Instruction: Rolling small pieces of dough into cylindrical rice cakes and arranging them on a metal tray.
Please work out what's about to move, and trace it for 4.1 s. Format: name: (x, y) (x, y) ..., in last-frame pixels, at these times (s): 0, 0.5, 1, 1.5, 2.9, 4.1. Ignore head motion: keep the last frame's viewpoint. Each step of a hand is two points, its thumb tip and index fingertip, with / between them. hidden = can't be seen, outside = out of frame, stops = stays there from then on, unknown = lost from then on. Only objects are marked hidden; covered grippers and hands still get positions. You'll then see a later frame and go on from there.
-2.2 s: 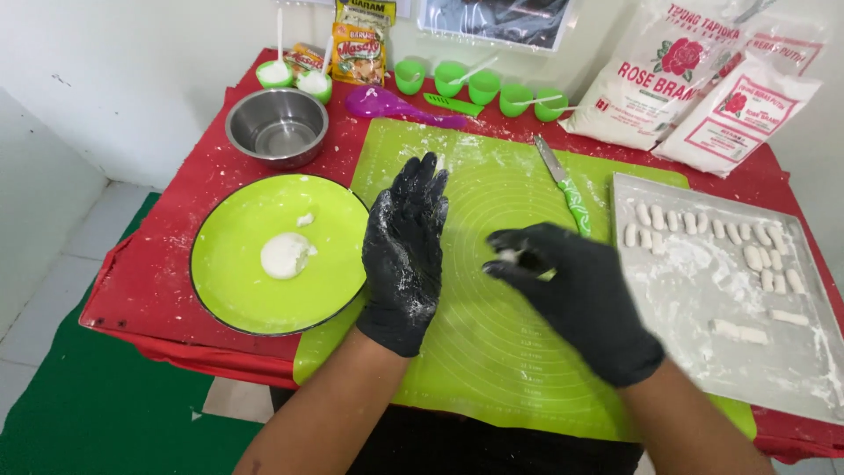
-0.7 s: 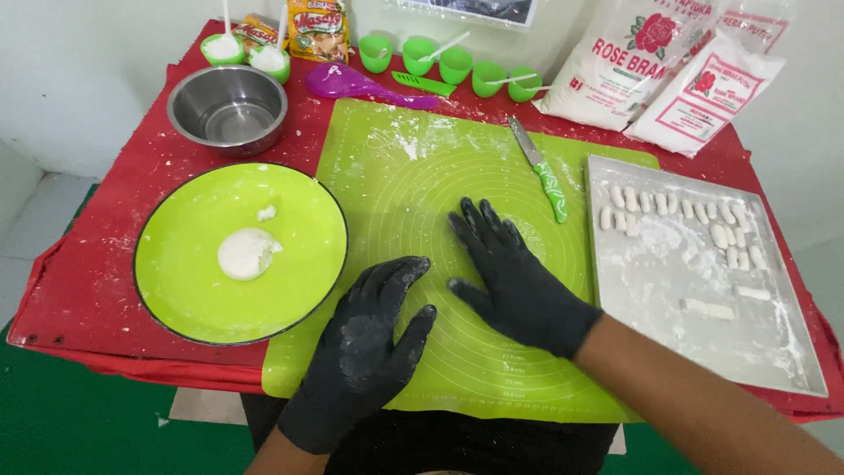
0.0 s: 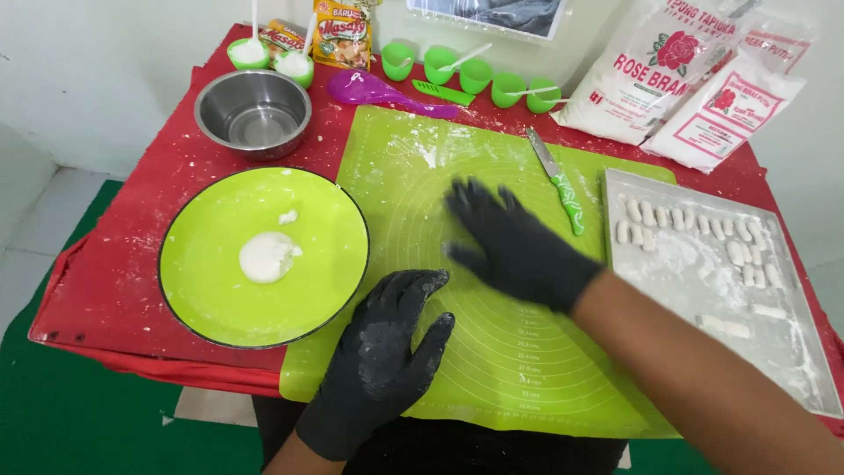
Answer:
small white dough piece: hidden (511, 273) (511, 273) (511, 273) (459, 221) hidden
metal tray of rice cakes: (712, 281) (712, 281) (719, 285) (730, 266) (728, 256) (728, 256)
right hand: (445, 249)/(446, 193) (573, 351)/(576, 284) (703, 404)/(689, 377) (740, 380)/(727, 359) (429, 160)/(416, 117) (417, 195)/(412, 145)

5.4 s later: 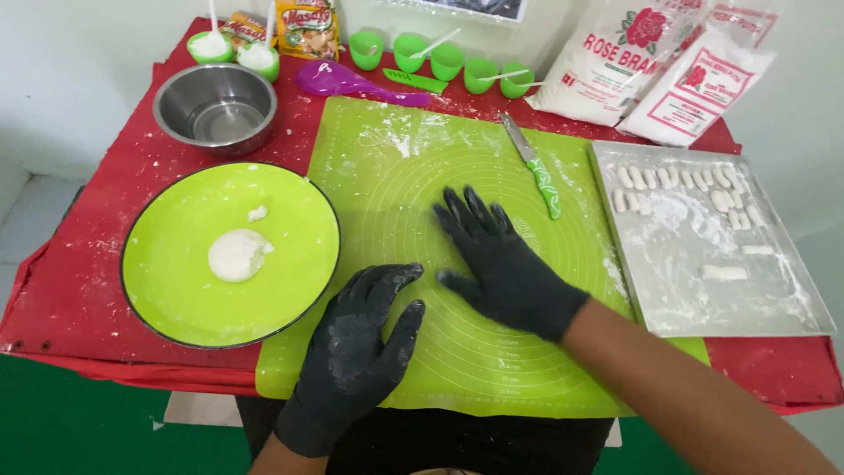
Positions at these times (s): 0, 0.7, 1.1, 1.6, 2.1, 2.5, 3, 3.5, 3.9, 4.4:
small white dough piece: hidden hidden hidden hidden (437, 206) (458, 235) (492, 281) (463, 233) (444, 202) (463, 252)
right hand: (437, 275)/(435, 207) (399, 210)/(392, 155) (495, 359)/(486, 280) (433, 271)/(435, 202) (360, 123)/(350, 70) (438, 292)/(435, 215) (500, 353)/(506, 268) (403, 205)/(411, 142) (377, 110)/(376, 52) (479, 340)/(460, 267)

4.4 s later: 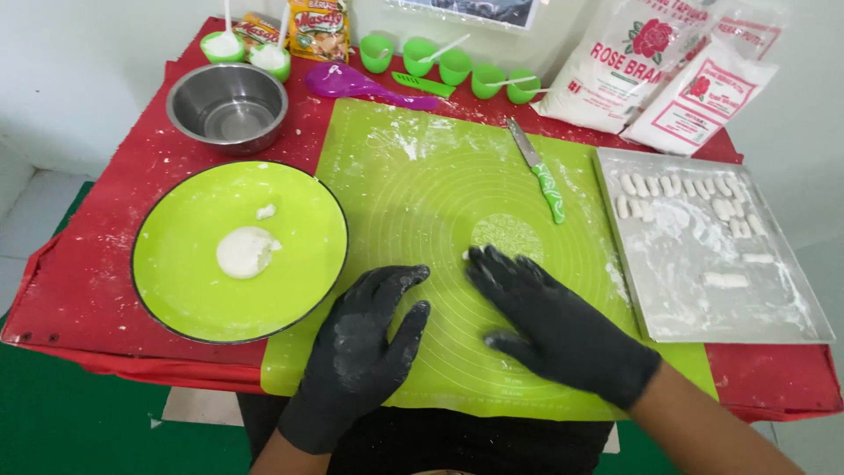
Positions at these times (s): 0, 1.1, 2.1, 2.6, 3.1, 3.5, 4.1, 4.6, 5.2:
small white dough piece: (471, 253) (441, 187) (478, 255) (475, 285) (498, 313) (506, 324) (510, 238) (477, 218) (505, 253)
right hand: (484, 341)/(467, 268) (389, 116)/(373, 66) (499, 282)/(488, 238) (495, 319)/(470, 285) (498, 322)/(492, 311) (504, 334)/(494, 315) (507, 245)/(497, 234) (476, 221)/(470, 168) (525, 310)/(523, 238)

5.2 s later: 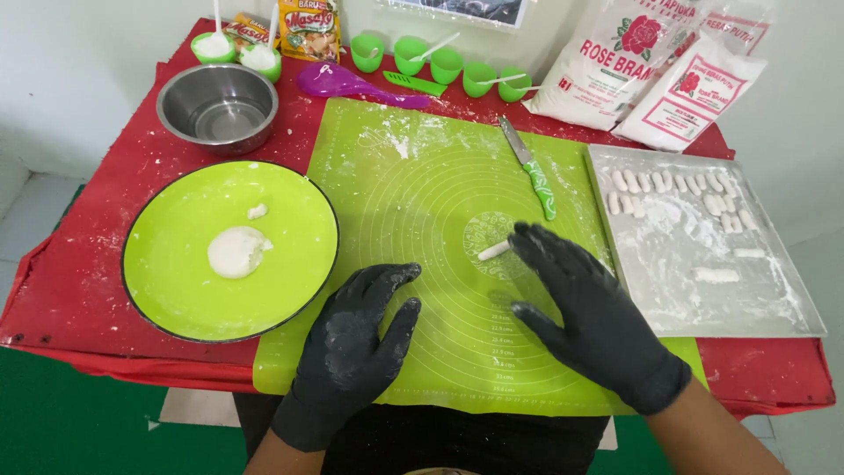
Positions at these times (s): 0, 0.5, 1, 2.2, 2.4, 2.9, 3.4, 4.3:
small white dough piece: (494, 251) (465, 225) (439, 201) hidden hidden (431, 192) (474, 235) hidden
right hand: (515, 307)/(512, 235) (405, 200)/(402, 142) (403, 142)/(398, 92) (411, 217)/(409, 157) (390, 152)/(374, 104) (413, 201)/(412, 148) (497, 319)/(491, 242) (389, 194)/(383, 141)

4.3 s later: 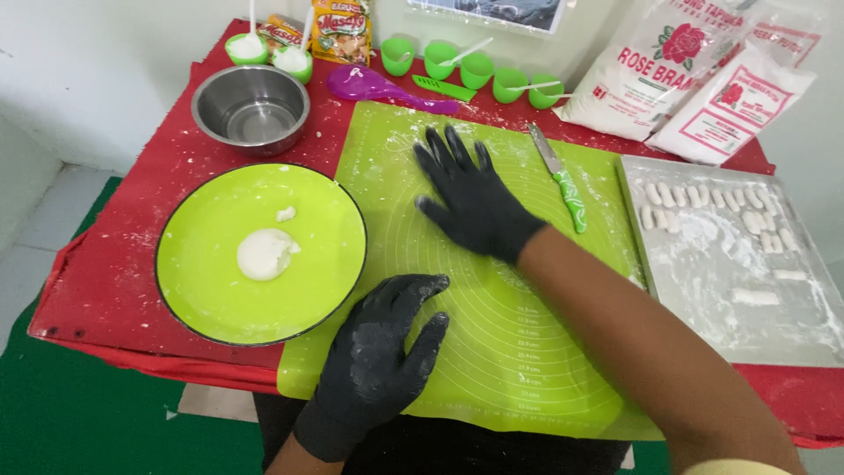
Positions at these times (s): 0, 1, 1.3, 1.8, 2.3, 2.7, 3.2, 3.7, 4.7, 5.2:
small white dough piece: hidden (513, 254) (495, 260) (475, 233) (456, 207) (507, 253) (484, 222) (465, 197) (519, 269) (519, 269)
right hand: (418, 201)/(414, 146) (545, 343)/(540, 263) (470, 290)/(481, 213) (398, 128)/(385, 81) (446, 241)/(442, 180) (537, 373)/(529, 297) (446, 245)/(455, 178) (412, 103)/(399, 53) (583, 253)/(588, 216) (567, 206)/(575, 171)

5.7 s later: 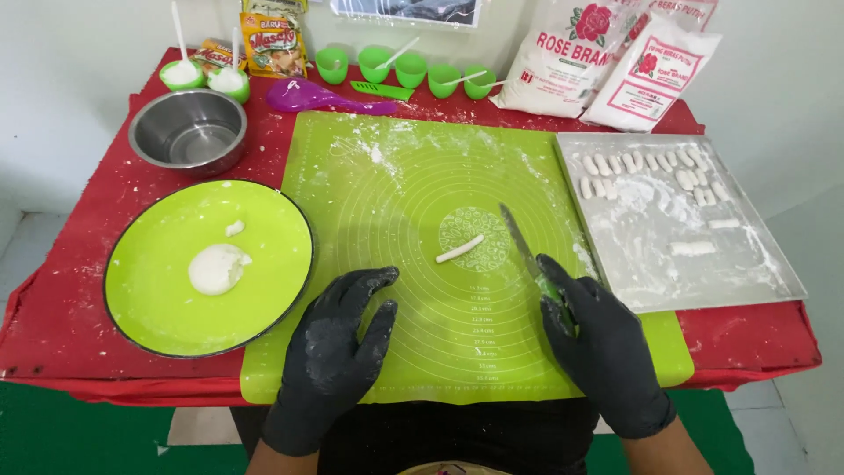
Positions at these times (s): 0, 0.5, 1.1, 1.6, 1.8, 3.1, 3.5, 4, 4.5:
green-handled knife: (535, 268) (522, 281) (522, 282) (488, 314) (484, 312) (518, 212) (537, 182) (509, 198) (509, 198)
tiny dough trimming: hidden hidden hidden (437, 260) (437, 260) (469, 182) stops
right hand: (550, 304)/(544, 258) (539, 313)/(527, 272) (537, 314)/(523, 268) (505, 355)/(492, 306) (498, 350)/(486, 300) (533, 231)/(510, 197) (546, 200)/(539, 167) (516, 224)/(500, 213) (511, 218)/(511, 213)

